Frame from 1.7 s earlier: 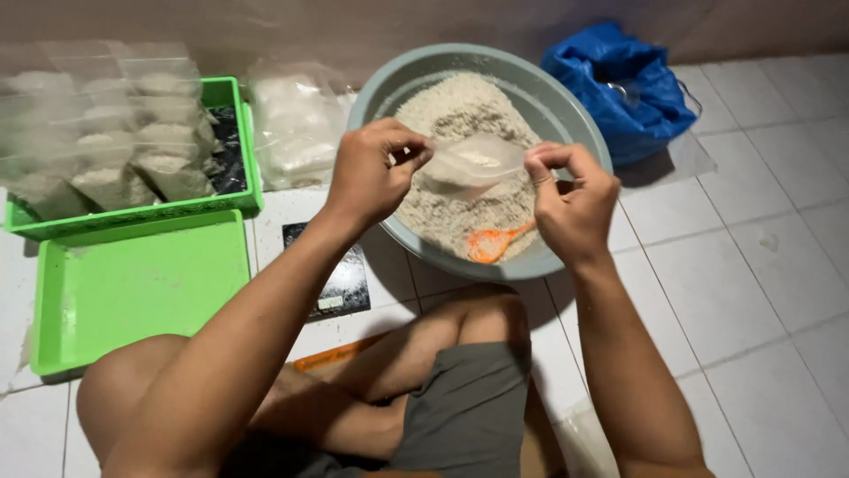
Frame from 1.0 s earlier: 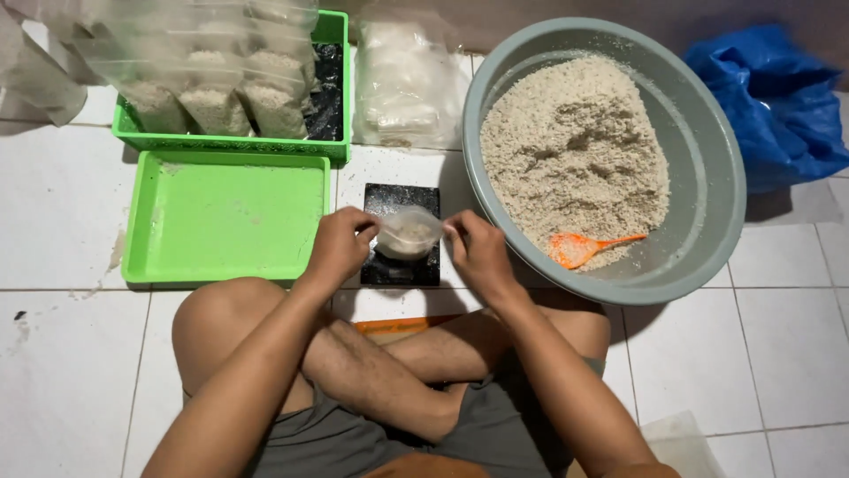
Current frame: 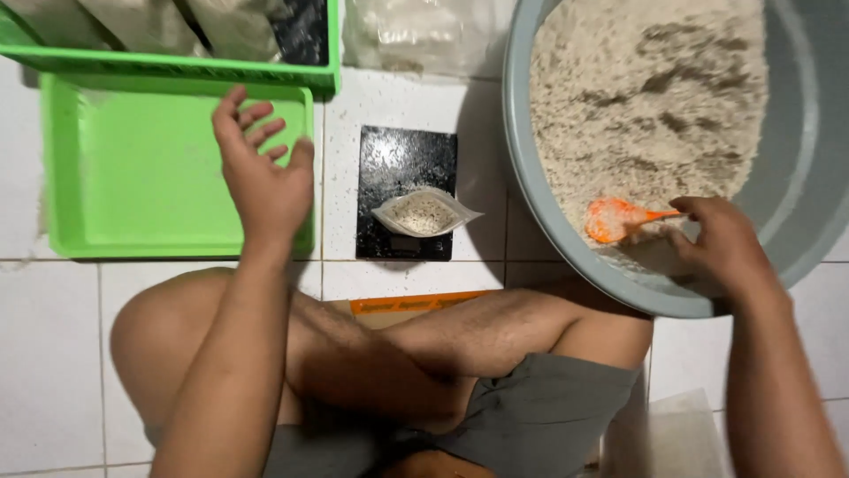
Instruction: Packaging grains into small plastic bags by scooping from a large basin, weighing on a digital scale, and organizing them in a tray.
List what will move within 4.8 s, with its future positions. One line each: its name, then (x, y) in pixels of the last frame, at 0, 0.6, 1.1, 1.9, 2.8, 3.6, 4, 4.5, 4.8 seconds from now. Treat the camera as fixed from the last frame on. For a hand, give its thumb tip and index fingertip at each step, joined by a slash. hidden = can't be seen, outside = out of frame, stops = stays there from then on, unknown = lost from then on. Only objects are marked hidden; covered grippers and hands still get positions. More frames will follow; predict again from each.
small clear zip bag of grains: (424, 214) (424, 214) (424, 214) (424, 214) (398, 212) (411, 194) stops
orange plastic scoop: (618, 219) (607, 219) (616, 194) (609, 163) (431, 185) (658, 152) (609, 170) (671, 167) (591, 168)
left hand: (303, 147)/(242, 88) (321, 130)/(304, 100) (322, 130)/(305, 103) (368, 230)/(389, 201) (379, 234)/(386, 208) (341, 179)/(351, 137) (335, 122)/(347, 119) (346, 185)/(356, 160) (359, 200)/(362, 172)
right hand: (678, 236)/(681, 206) (645, 223)/(653, 230) (649, 202)/(653, 203) (659, 214)/(653, 199) (492, 210)/(481, 193) (702, 184)/(696, 184) (637, 187)/(637, 183) (707, 212)/(703, 205) (639, 220)/(631, 208)

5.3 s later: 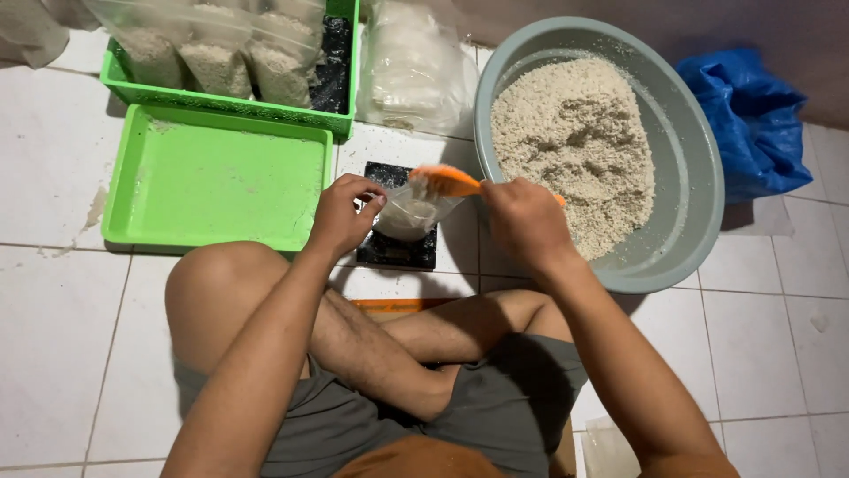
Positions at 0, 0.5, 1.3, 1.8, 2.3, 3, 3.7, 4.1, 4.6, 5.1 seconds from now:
small clear zip bag of grains: (410, 212) (418, 211) (392, 222) (409, 214) (407, 218) (412, 215) (420, 212) (429, 205) (429, 205) (418, 217)
orange plastic scoop: (447, 181) (521, 170) (594, 195) (587, 168) (451, 180) (478, 172) (596, 207) (608, 205) (555, 167) (463, 180)
left hand: (381, 202)/(383, 197) (380, 212)/(385, 195) (357, 246)/(340, 235) (364, 247)/(362, 229) (367, 249)/(362, 229) (371, 243)/(367, 225) (345, 260)/(335, 242) (341, 263)/(334, 240) (395, 206)/(393, 164) (404, 212)/(411, 200)
right hand: (492, 199)/(485, 187) (561, 202)/(556, 194) (611, 213)/(606, 220) (626, 199)/(615, 191) (498, 205)/(490, 191) (529, 206)/(517, 191) (598, 202)/(607, 219) (632, 230)/(628, 229) (592, 206)/(586, 195) (501, 208)/(496, 198)

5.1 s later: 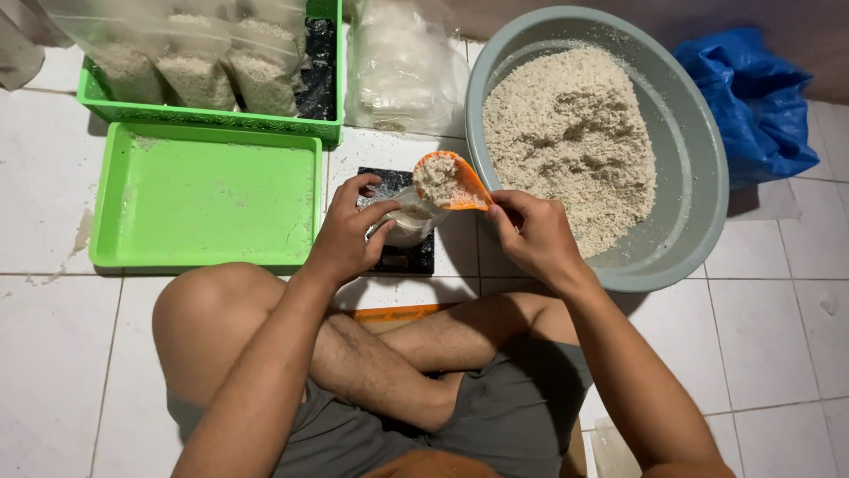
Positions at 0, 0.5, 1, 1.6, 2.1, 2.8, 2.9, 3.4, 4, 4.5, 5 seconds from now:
orange plastic scoop: (451, 182) (446, 184) (486, 167) (448, 180) (443, 190) (531, 160) (576, 170) (558, 227) stops
left hand: (393, 217)/(400, 204) (396, 218)/(401, 208) (393, 216)/(398, 205) (394, 213)/(397, 208) (392, 213)/(396, 209) (391, 212)/(393, 186) (387, 213)/(387, 195) (381, 214)/(384, 212) (379, 220)/(383, 219) (408, 241)/(397, 177) (412, 225)/(407, 175)
right hand: (493, 209)/(488, 198) (492, 210)/(483, 198) (524, 206)/(517, 192) (490, 206)/(485, 196) (488, 210)/(481, 198) (563, 199)/(559, 188) (607, 211)/(604, 201) (454, 232)/(457, 208) (461, 222)/(460, 216) (423, 245)/(437, 204) (435, 226)/(437, 218)

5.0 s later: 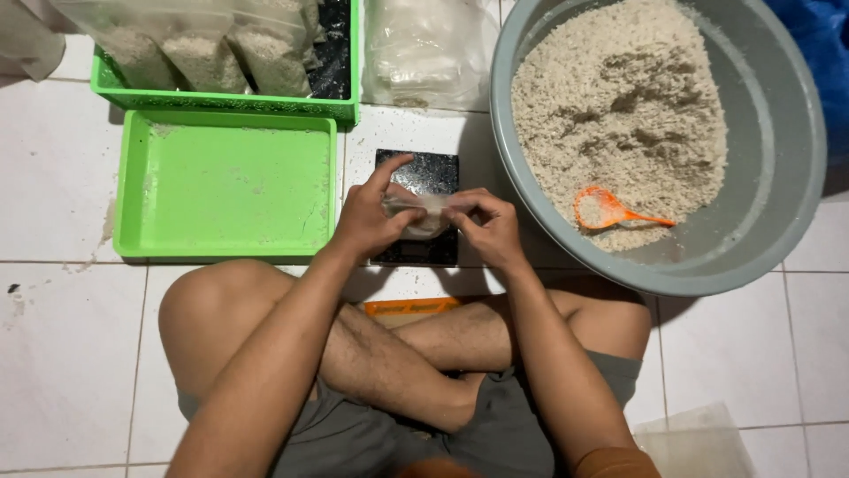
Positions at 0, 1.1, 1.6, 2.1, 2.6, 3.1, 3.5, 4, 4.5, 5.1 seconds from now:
left hand: (420, 216)/(414, 160) (391, 210)/(391, 203) (404, 203)/(405, 201) (406, 207)/(409, 209) (388, 210)/(388, 207) (399, 207)/(399, 207) (401, 209)/(403, 208) (410, 208)/(418, 179) (413, 210)/(422, 174) (416, 208)/(420, 173)
right hand: (448, 215)/(449, 207) (453, 209)/(458, 204) (442, 216)/(451, 208) (437, 215)/(444, 208) stops

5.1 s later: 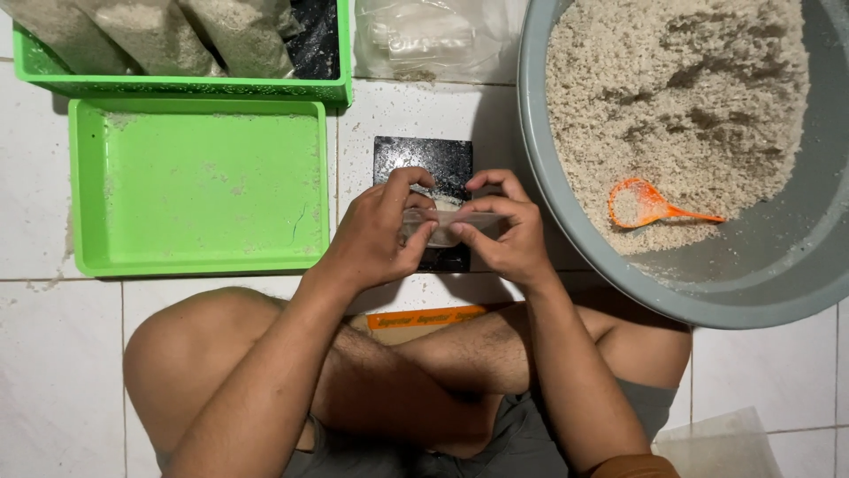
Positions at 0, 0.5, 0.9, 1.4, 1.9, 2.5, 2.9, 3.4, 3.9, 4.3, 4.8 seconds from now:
left hand: (427, 224)/(433, 181) (422, 223)/(427, 180) (419, 224)/(425, 186) (417, 227)/(423, 188) (404, 228)/(413, 185) (392, 230)/(399, 179) (395, 226)/(393, 181) (390, 228)/(392, 189) (390, 224)/(390, 182) (392, 226)/(400, 188) (406, 225)/(419, 220)
right hand: (450, 226)/(459, 216) (453, 228)/(461, 211) (467, 228)/(473, 218) (474, 219)/(480, 209) (471, 226)/(475, 221) (455, 224)/(460, 217) (444, 227)/(452, 218) (457, 231)/(465, 224) (477, 229)/(486, 216) (481, 224)/(490, 214) (461, 247)/(488, 191)

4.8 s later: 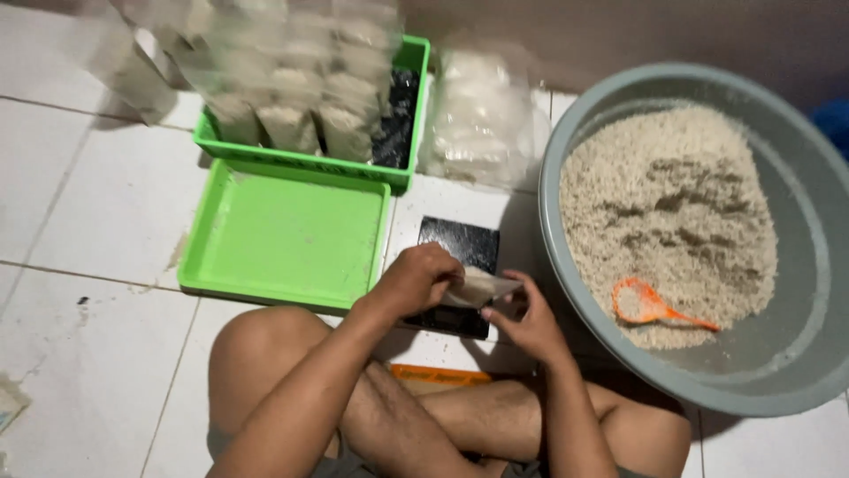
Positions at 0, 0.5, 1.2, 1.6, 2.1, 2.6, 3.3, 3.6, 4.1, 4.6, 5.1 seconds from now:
small clear zip bag of grains: (475, 288) (465, 296) (442, 211) (420, 56) (423, 53) (418, 54) (416, 79) (414, 80) (417, 73) (409, 60) (409, 60)
left hand: (446, 282)/(457, 279) (440, 293)/(452, 286) (429, 191)/(429, 183) (407, 32)/(402, 30) (387, 27)/(397, 24) (428, 88)/(383, 29) (431, 64)/(390, 20) (401, 59)/(396, 40) (396, 47)/(401, 32) (461, 200)/(465, 187) (468, 160)/(443, 154)
right hand: (484, 315)/(508, 276) (481, 340)/(496, 306) (477, 341)/(488, 310) (467, 338)/(472, 299) (461, 342)/(466, 306) (455, 341)/(459, 305) (452, 351)/(456, 310) (450, 353)/(454, 315) (447, 355)/(454, 316) (452, 341)/(453, 302) (455, 343)/(456, 303)

